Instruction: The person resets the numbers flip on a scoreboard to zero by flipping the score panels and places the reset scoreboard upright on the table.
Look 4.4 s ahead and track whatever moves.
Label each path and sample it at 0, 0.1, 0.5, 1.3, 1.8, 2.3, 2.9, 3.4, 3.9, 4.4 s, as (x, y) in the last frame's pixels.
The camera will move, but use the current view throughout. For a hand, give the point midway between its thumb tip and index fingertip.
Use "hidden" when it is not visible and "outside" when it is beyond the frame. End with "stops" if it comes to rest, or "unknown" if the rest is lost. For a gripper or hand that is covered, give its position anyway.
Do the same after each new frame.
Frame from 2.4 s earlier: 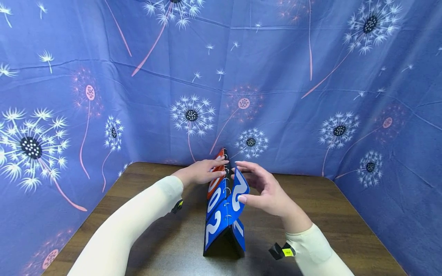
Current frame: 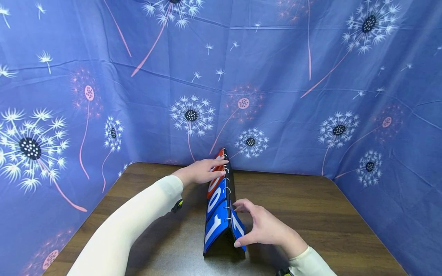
right hand: (238, 225) (238, 227) (240, 233) (259, 220) (267, 190) (220, 198) (211, 236) (210, 237) (230, 225) (262, 219)

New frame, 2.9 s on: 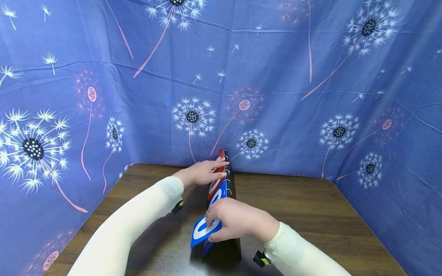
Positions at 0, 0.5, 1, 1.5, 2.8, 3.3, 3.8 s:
flip scoreboard with orange and blue number cards: (221, 204) (221, 203) (221, 204) (224, 205) (225, 194) stops
left hand: (232, 170) (232, 163) (234, 164) (219, 162) (197, 175) stops
right hand: (212, 237) (211, 238) (231, 226) (263, 220) (275, 178) stops

